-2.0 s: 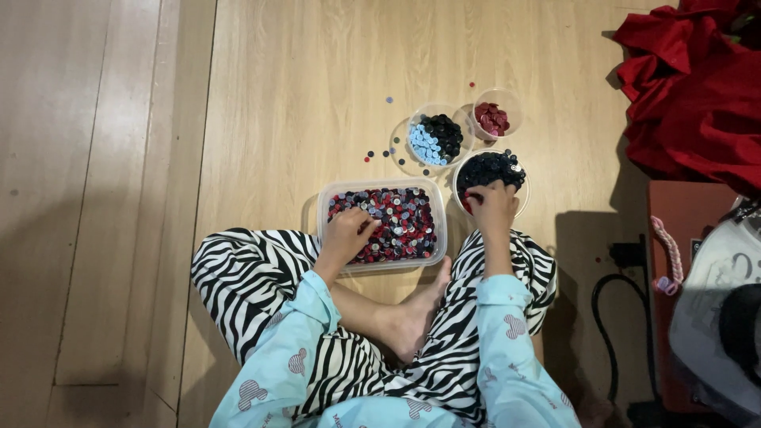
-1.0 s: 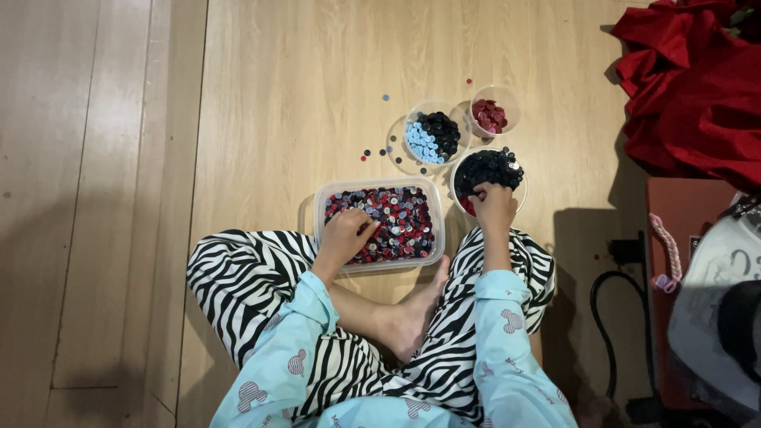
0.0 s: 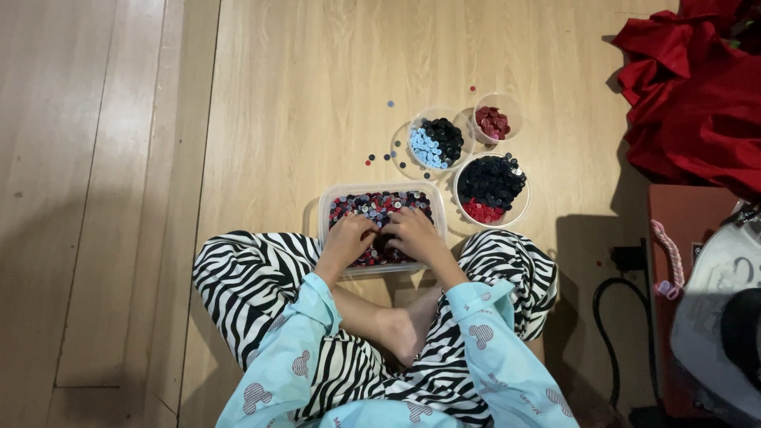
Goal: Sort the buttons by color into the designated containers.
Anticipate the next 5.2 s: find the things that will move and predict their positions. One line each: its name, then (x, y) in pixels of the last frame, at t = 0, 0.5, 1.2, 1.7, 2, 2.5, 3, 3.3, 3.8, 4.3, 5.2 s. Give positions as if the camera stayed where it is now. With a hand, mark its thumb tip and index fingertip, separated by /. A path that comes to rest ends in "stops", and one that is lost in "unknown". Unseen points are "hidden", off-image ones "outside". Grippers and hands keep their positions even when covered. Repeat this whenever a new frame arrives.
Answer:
small grey button: hidden hidden hidden (389, 214) (395, 211) (486, 174) hidden hidden hidden hidden hidden
left hand: (376, 236)/(375, 234) (384, 244)/(382, 232) (396, 234)/(391, 234) (387, 217)/(391, 216) (384, 222)/(394, 206) (381, 223)/(387, 212) (375, 230)/(374, 217) (376, 227)/(373, 221) (376, 220)/(376, 219) (380, 214)/(380, 207) (377, 223)/(374, 223)
right hand: (390, 244)/(386, 232) (397, 219)/(400, 214) (412, 208)/(404, 202) (392, 219)/(388, 214) (396, 216)/(395, 212) (483, 173)/(486, 170) (508, 171)/(521, 158) (486, 164)/(506, 152) (470, 172)/(484, 158) (381, 217)/(380, 207) (388, 221)/(392, 217)

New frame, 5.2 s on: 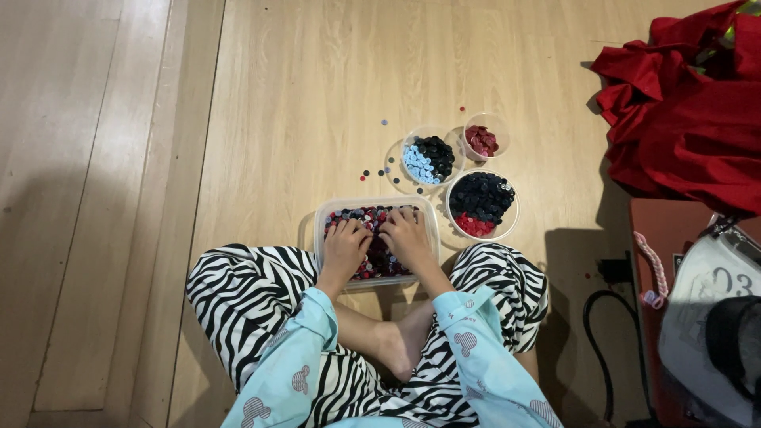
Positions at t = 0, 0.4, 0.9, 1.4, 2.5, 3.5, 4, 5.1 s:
dark button: hidden hidden hidden hidden hidden (377, 220) (459, 185) hidden
left hand: (370, 238)/(367, 237) (375, 245)/(369, 237) (374, 232)/(377, 227) (365, 236)/(369, 224) (368, 226)/(368, 220) (366, 224)/(366, 218) (356, 225)/(360, 214) (347, 233)/(339, 232)
right hand: (381, 235)/(384, 232) (386, 231)/(389, 230) (375, 234)/(374, 224) (423, 200)/(428, 196) (383, 220)/(381, 211) (377, 221)/(382, 215) (453, 189)/(454, 183) (412, 205)/(409, 199)

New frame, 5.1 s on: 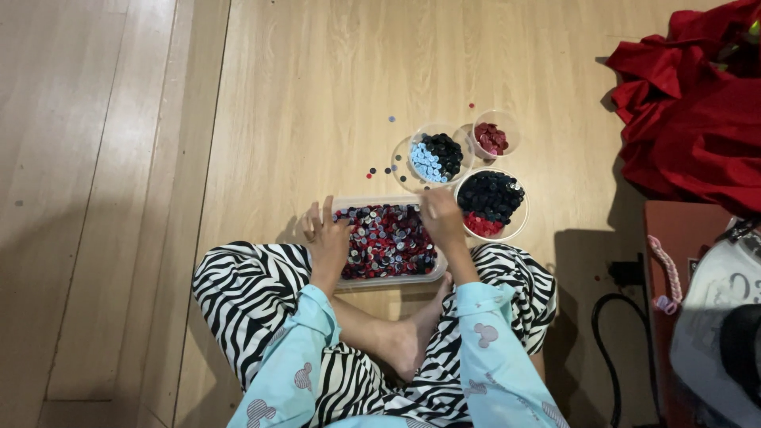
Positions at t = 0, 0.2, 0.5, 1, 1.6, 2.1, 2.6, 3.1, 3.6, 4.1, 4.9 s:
dark button: hidden hidden hidden hidden hidden hidden hidden (380, 231) (383, 234) (399, 223) hidden
left hand: (353, 228)/(344, 228) (353, 228)/(346, 230) (362, 229)/(363, 224) (351, 221)/(359, 212) (371, 263)/(364, 251) (375, 253)/(370, 243) (383, 245)/(378, 242) (377, 235)/(380, 230) (381, 236)/(382, 232) (379, 240)/(378, 238) (377, 248)/(375, 242)
right hand: (419, 201)/(416, 195) (412, 207)/(406, 202) (395, 217)/(407, 206) (399, 221)/(394, 217) (376, 251)/(375, 243) (398, 235)/(395, 228) (401, 232)/(396, 225) (381, 237)/(379, 228) (383, 238)/(380, 229) (399, 231)/(398, 222) (406, 228)/(405, 223)

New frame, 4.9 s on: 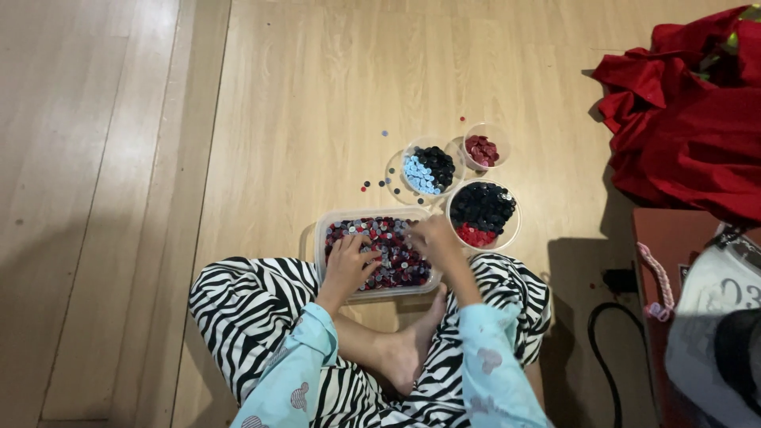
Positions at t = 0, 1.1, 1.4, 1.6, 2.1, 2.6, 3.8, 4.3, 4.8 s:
red button: hidden (386, 243) (386, 242) (384, 241) (383, 244) (413, 231) hidden hidden hidden
left hand: (378, 263)/(376, 257) (383, 248)/(386, 246) (382, 246)/(387, 242) (380, 244)/(384, 238) (383, 247)/(385, 243) (387, 255)/(390, 238) (381, 250)/(372, 250) stops
right hand: (407, 242)/(406, 238) (387, 248)/(386, 234) (386, 248)/(385, 236) (387, 246)/(385, 236) (386, 249)/(384, 239) (408, 239)/(411, 230) (421, 250)/(419, 243) (414, 234)/(414, 228) (399, 244)/(393, 232)

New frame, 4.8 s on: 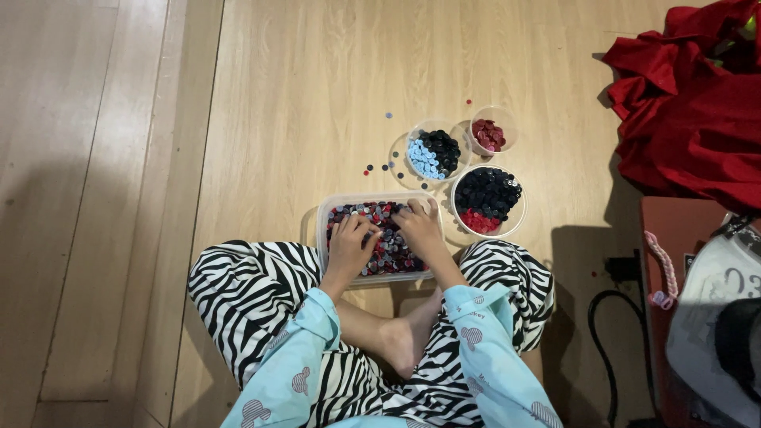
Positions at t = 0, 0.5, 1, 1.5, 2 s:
red button: hidden hidden (390, 220) (383, 230) (470, 209)
right hand: (401, 232)/(395, 219) (401, 219)/(402, 221) (391, 224)/(390, 216) (382, 234)/(382, 226) (469, 208)/(470, 205)

